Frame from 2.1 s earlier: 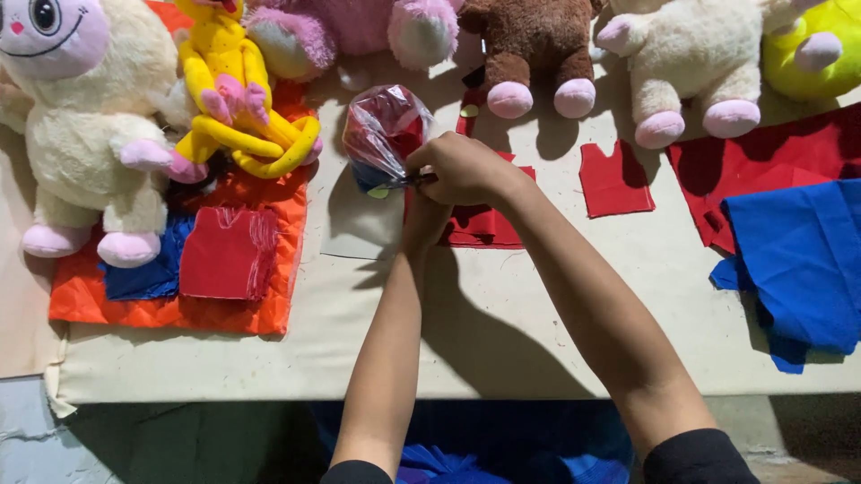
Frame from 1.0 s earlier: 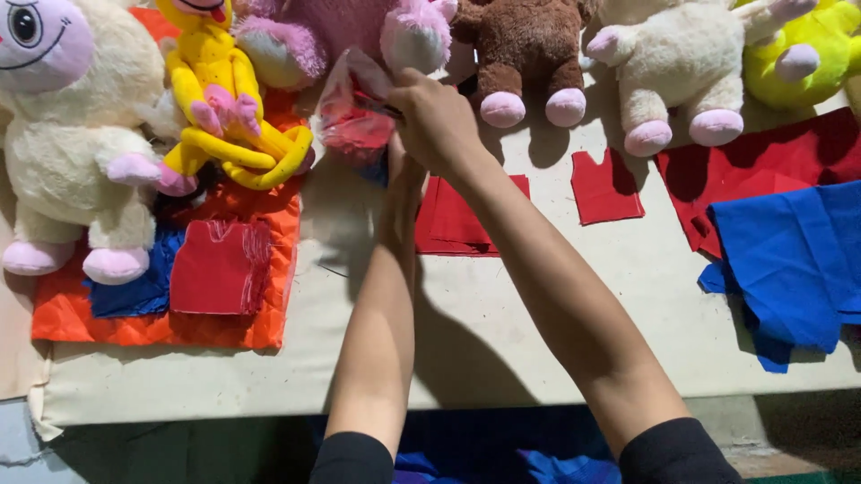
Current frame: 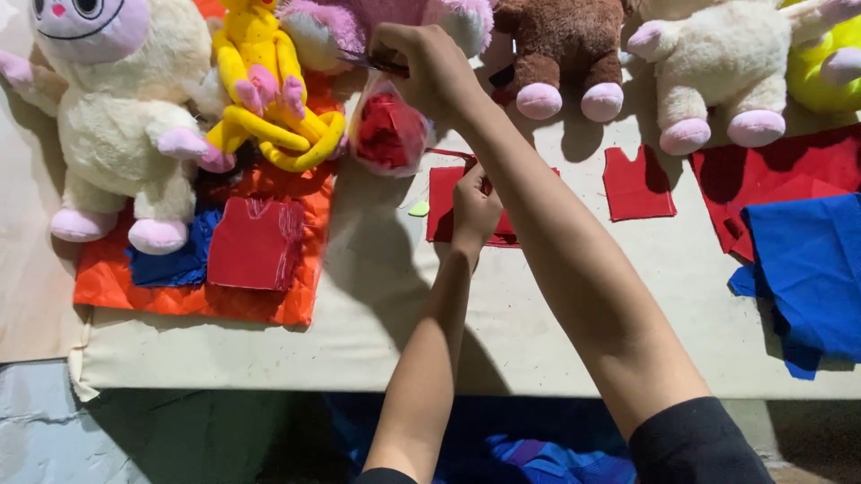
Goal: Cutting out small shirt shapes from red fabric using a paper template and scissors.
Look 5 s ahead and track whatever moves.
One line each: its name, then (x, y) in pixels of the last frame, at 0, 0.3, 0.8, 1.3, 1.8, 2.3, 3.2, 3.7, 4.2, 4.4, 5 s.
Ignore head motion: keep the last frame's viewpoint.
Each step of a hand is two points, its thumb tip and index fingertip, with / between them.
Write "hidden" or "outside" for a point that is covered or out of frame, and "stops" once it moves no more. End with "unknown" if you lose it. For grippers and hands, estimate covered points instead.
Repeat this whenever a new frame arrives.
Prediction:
clear plastic bag of red scraps: (390, 128) (390, 128) (391, 114) (399, 113) stops
thread snips: (379, 62) (386, 56) (423, 130) (596, 146) (605, 170) (585, 184) (588, 173) (685, 144) (676, 165) (675, 163) (668, 165)
red fabric shirt cutout: (484, 184) (485, 193) (513, 173) (549, 148) (613, 161) (635, 197) (631, 178) (675, 176) stops
left hand: (500, 180)/(498, 190) (500, 183)/(502, 189) (492, 196)/(484, 203) (506, 177)/(508, 143) (517, 183)/(507, 146) (530, 187)/(523, 156) (531, 169)/(531, 170) (506, 162)/(514, 151) stops
right hand: (396, 66)/(382, 62) (398, 54)/(391, 54) (435, 128)/(411, 110) (568, 142)/(558, 151) (556, 188)/(567, 179) (554, 203)/(558, 193) (556, 183)/(566, 169) (656, 156)/(654, 156) (666, 170)/(667, 171) (666, 172)/(664, 168) (660, 166)/(668, 169)

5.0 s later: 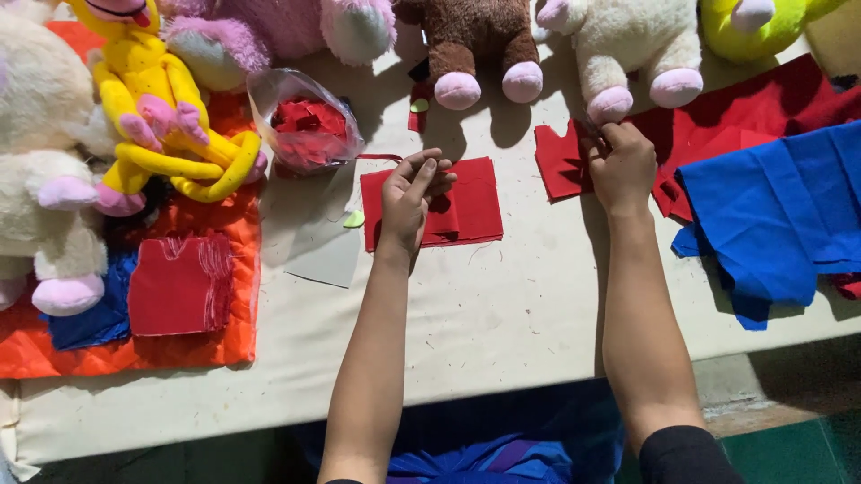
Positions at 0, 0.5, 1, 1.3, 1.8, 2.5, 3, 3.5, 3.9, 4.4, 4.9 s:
thread snips: (597, 137) (553, 148) (475, 177) (450, 197) (481, 163) (499, 156) (493, 158) (533, 143) (502, 164) (490, 162) (492, 162)
red fabric rectangle: (448, 204) (448, 204) (428, 205) (428, 207) (447, 199) stops
left hand: (432, 163)/(437, 151) (445, 174)/(450, 164) (394, 175)/(390, 167) (415, 188)/(402, 185) (442, 183)/(453, 173) (423, 182)/(408, 143) (426, 193)/(427, 156) (441, 192)/(434, 156) (422, 210)/(405, 177) (334, 267)/(272, 244) (333, 278)/(266, 256)
right hand: (590, 140)/(598, 141) (550, 145)/(548, 141) (480, 192)/(480, 171) (462, 206)/(459, 187) (454, 183)/(467, 189) (470, 179)/(480, 182) (482, 178)/(475, 164) (509, 152)/(511, 146) (488, 168)/(488, 163) stops

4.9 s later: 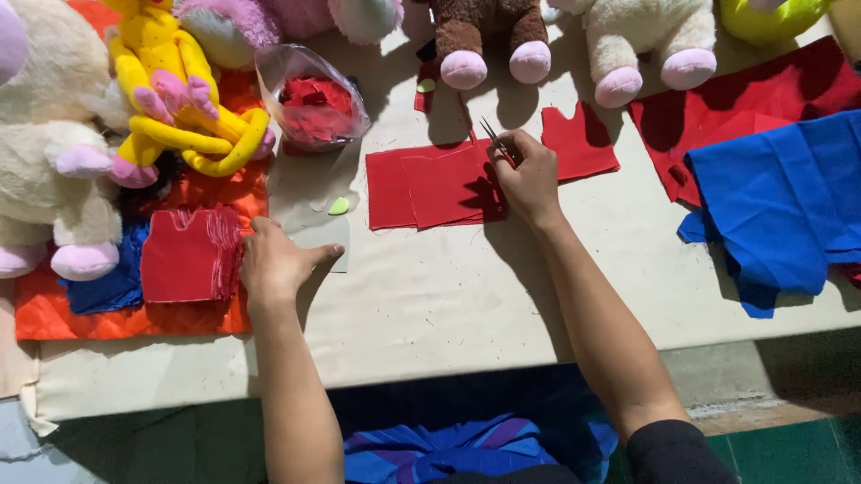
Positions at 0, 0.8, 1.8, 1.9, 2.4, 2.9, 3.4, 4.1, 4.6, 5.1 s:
thread snips: (498, 144) (485, 150) (504, 137) (503, 137) (494, 135) (484, 129) stops
red fabric rectangle: (453, 186) (475, 205) (460, 184) (460, 184) (460, 184) (451, 184) (452, 183) (453, 184) (441, 169) (453, 162)
paper shirt template: (318, 234) (451, 181) (449, 191) (449, 191) (450, 189) (447, 190) (448, 192) (447, 192) (444, 166) (455, 168)
left hand: (337, 254)/(272, 231) (444, 179)/(439, 145) (424, 180)/(415, 154) (427, 185)/(418, 158) (427, 183)/(415, 151) (436, 175)/(422, 157) (433, 173)/(430, 164) (440, 168)/(437, 157) (422, 153)/(409, 129) (437, 165)/(419, 132)
right hand: (494, 152)/(492, 147) (479, 173)/(475, 159) (512, 149)/(517, 149) (513, 148)/(517, 149) (510, 157)/(525, 131) (466, 195)/(466, 178) (464, 198)/(465, 177) (468, 193)/(478, 141) (479, 154)/(485, 144) (476, 167)/(494, 126)

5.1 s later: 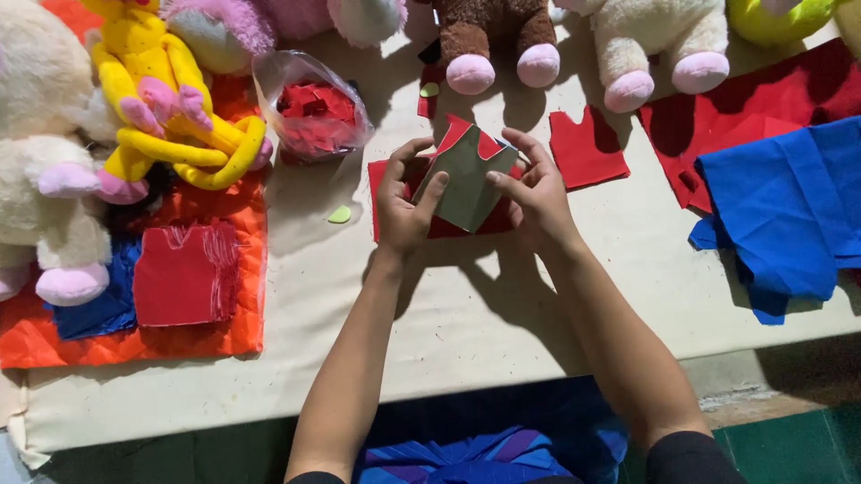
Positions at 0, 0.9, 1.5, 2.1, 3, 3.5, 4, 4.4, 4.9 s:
red fabric rectangle: (464, 172) (449, 191) (453, 191) (455, 192) stops
paper shirt template: (467, 179) (457, 202) (453, 199) (456, 202) (499, 192) (498, 165) (453, 189) stops
left hand: (447, 175)/(428, 141) (425, 177)/(415, 154) (450, 202)/(443, 171) (449, 202)/(451, 175) (460, 207)/(466, 172) (463, 209)/(434, 159) (458, 227)/(427, 161) stops
right hand: (489, 177)/(505, 133) (470, 181)/(474, 129) (464, 220)/(468, 185) (467, 224)/(469, 183) (518, 174)/(510, 162) (525, 156)/(531, 140) (478, 185)/(485, 174) (484, 197)/(476, 175) (486, 186)/(481, 166)

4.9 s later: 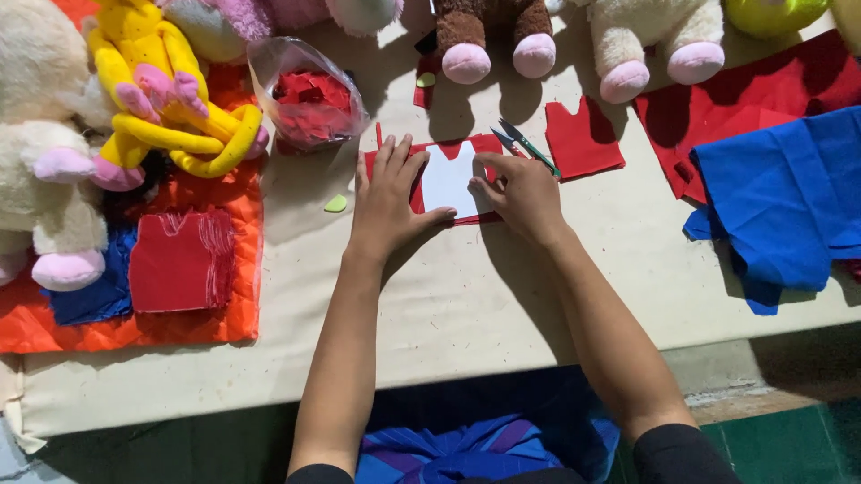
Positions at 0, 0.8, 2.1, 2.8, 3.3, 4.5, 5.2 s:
yellow-green tailor's chalk: (335, 203) (430, 182) (543, 108) (543, 109) (541, 109) (537, 113) (520, 123)
left hand: (458, 212)/(426, 155) (435, 189)/(422, 183) (503, 214)/(481, 179) (520, 224)/(480, 182) (524, 227)/(479, 181) (519, 223)/(481, 180) (502, 204)/(484, 171)
right hand: (482, 174)/(476, 154) (486, 164)/(482, 142) (550, 113)/(547, 109) (549, 111)/(547, 109) (548, 112)/(545, 109) (544, 117)/(541, 112) (525, 127)/(527, 122)

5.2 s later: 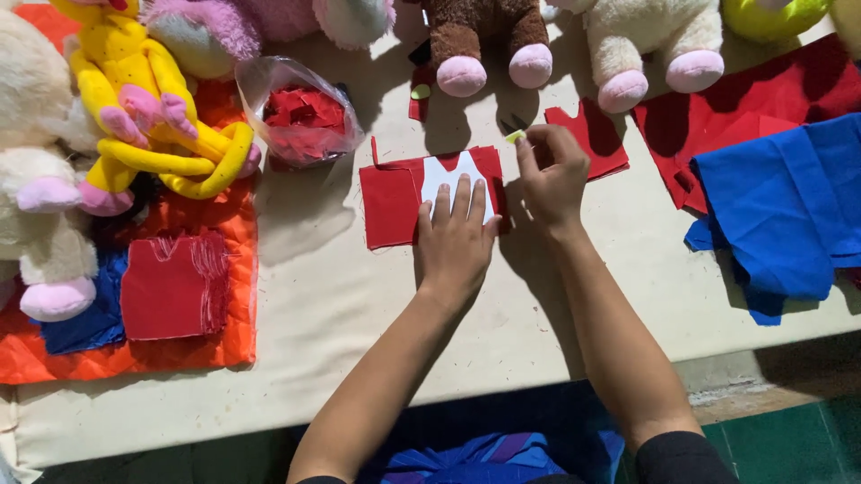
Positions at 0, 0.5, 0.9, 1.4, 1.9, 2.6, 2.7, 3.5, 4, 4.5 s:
yellow-green tailor's chalk: (515, 136) (491, 168) (489, 173) (485, 170) (484, 170) (476, 162) (473, 150) (489, 142) (490, 137) (482, 141)
left hand: (499, 218)/(480, 184) (480, 207)/(472, 175) (478, 203)/(472, 175) (478, 203)/(472, 175) (474, 205)/(473, 176) (465, 210)/(474, 182) (465, 210)/(474, 184) (483, 202)/(475, 177) stops
right hand: (520, 140)/(523, 134) (494, 166)/(493, 157) (492, 174)/(493, 166) (489, 175)/(490, 170) (484, 172)/(488, 170) (479, 162)/(482, 159) (475, 156)/(477, 155) (496, 145)/(493, 131) (497, 137)/(495, 127) (490, 140)/(486, 133)

